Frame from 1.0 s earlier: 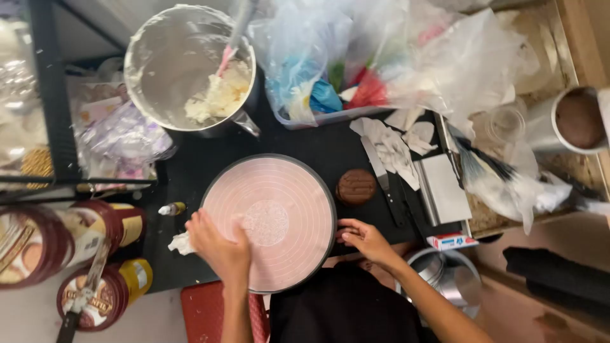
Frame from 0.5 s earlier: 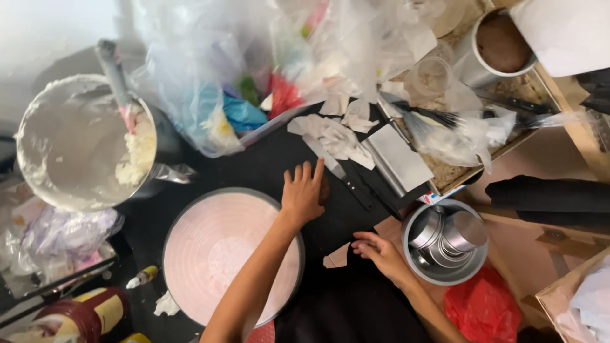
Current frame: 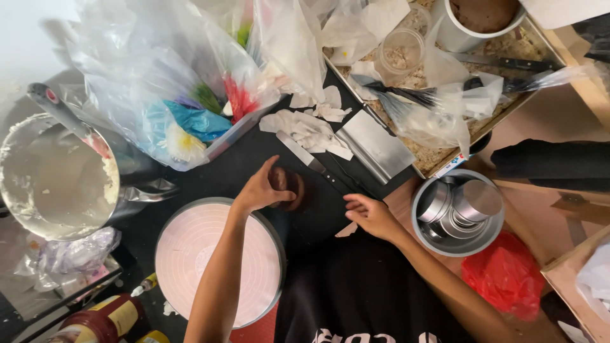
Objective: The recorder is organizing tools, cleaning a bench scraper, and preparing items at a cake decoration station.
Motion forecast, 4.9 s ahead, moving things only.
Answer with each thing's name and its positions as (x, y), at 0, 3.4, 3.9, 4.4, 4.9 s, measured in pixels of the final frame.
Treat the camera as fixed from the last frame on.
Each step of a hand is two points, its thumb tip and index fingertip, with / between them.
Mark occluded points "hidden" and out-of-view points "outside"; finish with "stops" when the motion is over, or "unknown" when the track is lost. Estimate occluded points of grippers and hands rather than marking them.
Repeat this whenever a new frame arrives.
dark ridged chocolate cake layer: (284, 185) hidden (276, 210) (286, 190) (286, 192)
lighter chocolate cake layer: (296, 193) hidden hidden hidden (314, 185)
right hand: (347, 214)/(345, 196) (298, 173)/(303, 148) (342, 213)/(335, 207) (322, 212)/(316, 181) (312, 199)/(311, 166)

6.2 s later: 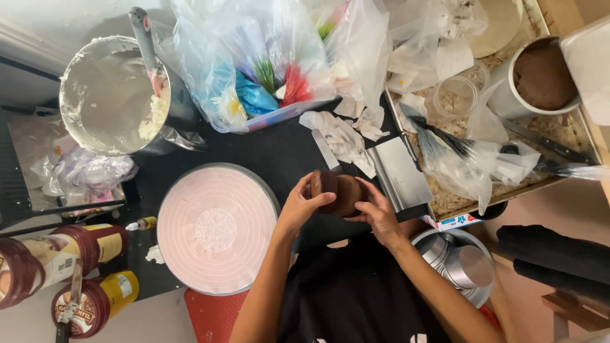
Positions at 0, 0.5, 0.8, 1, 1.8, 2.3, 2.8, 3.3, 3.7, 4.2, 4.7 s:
dark ridged chocolate cake layer: (324, 191) (305, 165) (308, 139) (315, 145) (308, 152) stops
lighter chocolate cake layer: (349, 195) (339, 199) (319, 204) (318, 204) (327, 204) stops
left hand: (332, 195)/(321, 172) (324, 181)/(298, 152) (315, 159)/(296, 127) (322, 164)/(299, 126) (270, 168)/(309, 155) (317, 205)/(315, 173) (329, 164)/(300, 128) (326, 164)/(312, 125) (402, 208)/(399, 177) (397, 236)/(396, 219) (348, 245)/(341, 227)
right hand: (358, 203)/(355, 178) (338, 202)/(347, 182) (319, 209)/(327, 186) (319, 208)/(332, 183) (320, 171)/(330, 135) (393, 179)/(390, 179) (375, 216)/(380, 203) (417, 225)/(418, 223) (436, 226)/(433, 239) (416, 223)/(417, 218) (370, 143)/(372, 134)

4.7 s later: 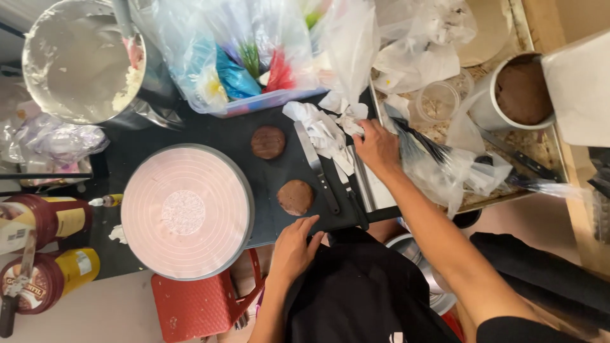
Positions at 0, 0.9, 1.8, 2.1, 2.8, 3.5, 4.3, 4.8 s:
steel bench scraper: (376, 191) (376, 191) (404, 176) (404, 188) (400, 204) (400, 214) (447, 200) (477, 224)
white tissue wad: (354, 119) (366, 177) (331, 142) (357, 141) (377, 169) (377, 177) (364, 215) (371, 169)
left hand: (322, 234)/(317, 216) (367, 179)/(369, 175) (336, 152)/(342, 148) (355, 151)/(353, 134) (372, 173)/(382, 160) (382, 185)/(386, 169) (367, 222)/(372, 205) (377, 182)/(383, 171)
right hand: (355, 137)/(358, 128) (374, 195)/(370, 190) (417, 197)/(413, 194) (438, 187)/(437, 187) (429, 183)/(430, 187) (426, 183)/(425, 183) (495, 181)/(491, 180) (538, 214)/(534, 211)

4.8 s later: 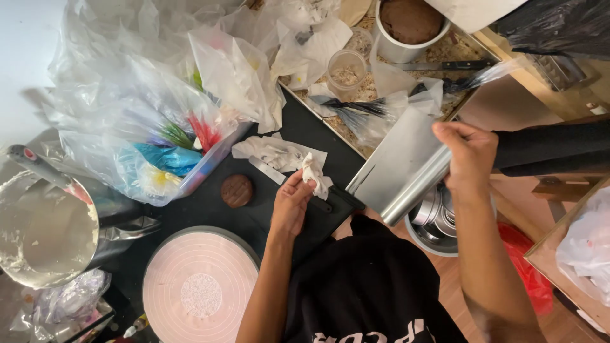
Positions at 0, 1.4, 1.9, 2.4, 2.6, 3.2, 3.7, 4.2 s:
steel bench scraper: (402, 166) hidden (449, 182) (426, 180) (414, 180) (412, 184) (404, 180) (399, 171)
white tissue wad: (311, 171) hidden (396, 169) (342, 175) (354, 176) (372, 166) (377, 154) (293, 178)
right hand: (438, 127)/(436, 126) (464, 135)/(458, 136) (486, 172)/(483, 173) (480, 158)/(477, 161) (463, 156)/(461, 159) (456, 160)/(454, 163) (440, 156)/(439, 157) (437, 172)/(440, 166)

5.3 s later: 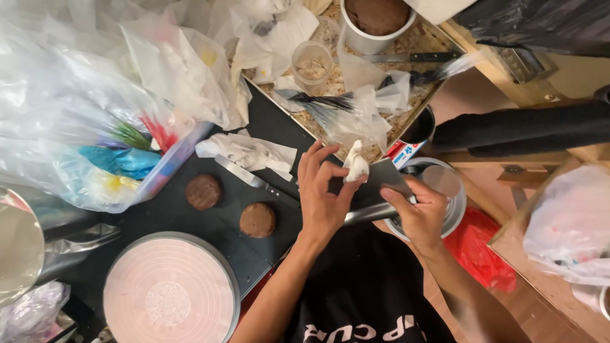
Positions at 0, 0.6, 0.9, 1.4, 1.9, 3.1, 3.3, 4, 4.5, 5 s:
steel bench scraper: (377, 191) (469, 147) (422, 153) (371, 156) (350, 164) stops
white tissue wad: (356, 163) (271, 188) (291, 187) (284, 186) (224, 163) (227, 157) (227, 157) hidden hidden hidden
large crumpled white tissue: (249, 152) (249, 152) (249, 152) (249, 152) (249, 152) (249, 152) (248, 175) (240, 167) stops
small black-handled paring knife: (302, 188) (302, 188) (302, 188) (302, 188) (302, 188) (287, 166) (285, 166) (299, 179) (296, 179) (292, 175)
left hand: (360, 179)/(343, 174) (278, 192)/(268, 196) (296, 192)/(285, 194) (290, 189)/(279, 192) (234, 159)/(217, 160) (251, 175)/(210, 163) (242, 183)/(221, 181) (258, 174)/(247, 170) (231, 115)/(218, 111) (216, 81)/(205, 74)
right hand: (383, 190)/(387, 179) (507, 146)/(511, 142) (459, 147)/(458, 150) (396, 161)/(393, 153) (383, 162)/(393, 150) (285, 193)/(279, 181) (278, 194)/(270, 181) (310, 202)/(303, 185) stops

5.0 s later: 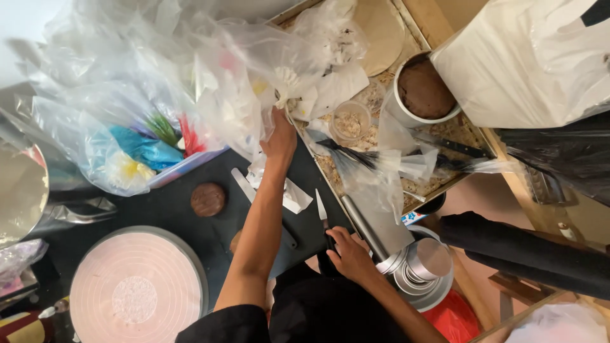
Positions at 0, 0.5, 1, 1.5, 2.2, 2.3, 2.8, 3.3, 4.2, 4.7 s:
large crumpled white tissue: (291, 193) (291, 193) (291, 193) (291, 193) (291, 193) (291, 193) (264, 202) (274, 192) stops
folded white tissue: hidden hidden hidden (296, 157) (288, 168) (288, 168) (288, 168) (288, 168) (305, 160) (301, 202)
black-handled offset spatula: (250, 191) (250, 191) (250, 191) (250, 191) (250, 191) (250, 191) (197, 267) (256, 265) (348, 218) (262, 232)
small black-handled paring knife: (324, 219) (325, 222) (325, 219) (336, 215) (322, 210) stops
piping bag with white cream: hidden (346, 79) (347, 94) stops
left hand: (289, 110)/(282, 100) (320, 109)/(308, 96) (298, 135)/(292, 128) (304, 170)/(304, 157) (302, 252)/(291, 256) (314, 255)/(300, 264) (286, 264)/(294, 276) (298, 259)/(287, 267) (288, 178)/(291, 166) (288, 211)/(288, 206)
right hand: (328, 254)/(329, 233) (330, 252)/(330, 231) (331, 252)/(329, 228) (335, 244)/(336, 222) (303, 224)/(300, 210) (299, 224)/(294, 212) (296, 226)/(298, 219) (320, 274)/(323, 266) (356, 224)/(359, 221) (312, 240)/(310, 240)

